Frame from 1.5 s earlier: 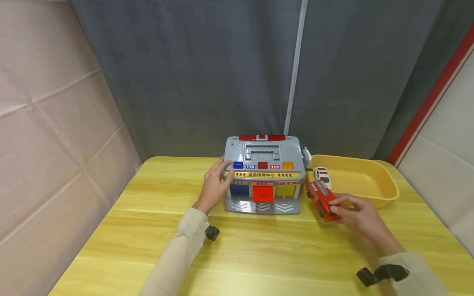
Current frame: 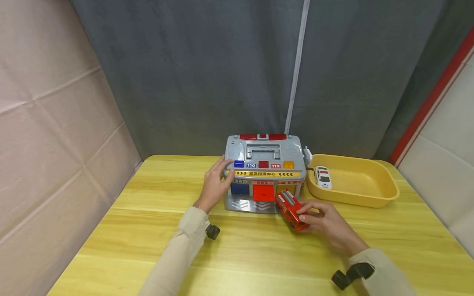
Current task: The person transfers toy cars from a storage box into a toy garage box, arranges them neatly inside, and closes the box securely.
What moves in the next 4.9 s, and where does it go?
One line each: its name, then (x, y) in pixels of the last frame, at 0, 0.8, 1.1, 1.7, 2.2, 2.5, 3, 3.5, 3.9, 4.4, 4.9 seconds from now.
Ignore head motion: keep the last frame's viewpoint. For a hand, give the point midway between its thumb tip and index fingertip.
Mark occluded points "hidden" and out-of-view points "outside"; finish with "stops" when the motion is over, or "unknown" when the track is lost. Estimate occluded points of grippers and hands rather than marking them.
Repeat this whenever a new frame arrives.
red toy fire truck: (292, 210) (272, 211) (267, 210) (262, 206) hidden hidden hidden hidden hidden hidden hidden
right hand: (298, 217) (273, 212) (267, 208) (267, 206) (265, 202) (265, 202) (275, 199) (278, 196) (279, 194) (278, 192) (276, 190)

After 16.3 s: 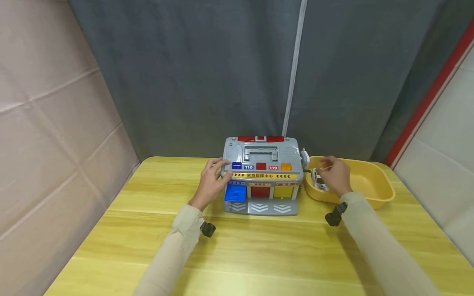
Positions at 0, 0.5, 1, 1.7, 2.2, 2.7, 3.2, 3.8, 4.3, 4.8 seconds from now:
white toy police car: (319, 179) (319, 177) (319, 175) (324, 177) (323, 173) (326, 170) (321, 171) (323, 188) (312, 200) (305, 209)

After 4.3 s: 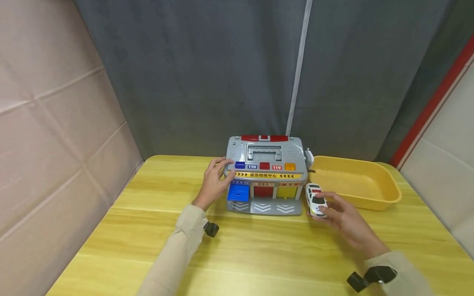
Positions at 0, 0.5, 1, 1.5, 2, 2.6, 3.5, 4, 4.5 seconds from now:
white toy police car: (316, 201) (309, 210) (288, 213) (265, 210) (250, 212) (243, 209) (238, 204) hidden hidden
right hand: (317, 203) (310, 212) (289, 218) (267, 216) (249, 216) (244, 208) (240, 210) (243, 207) (257, 203)

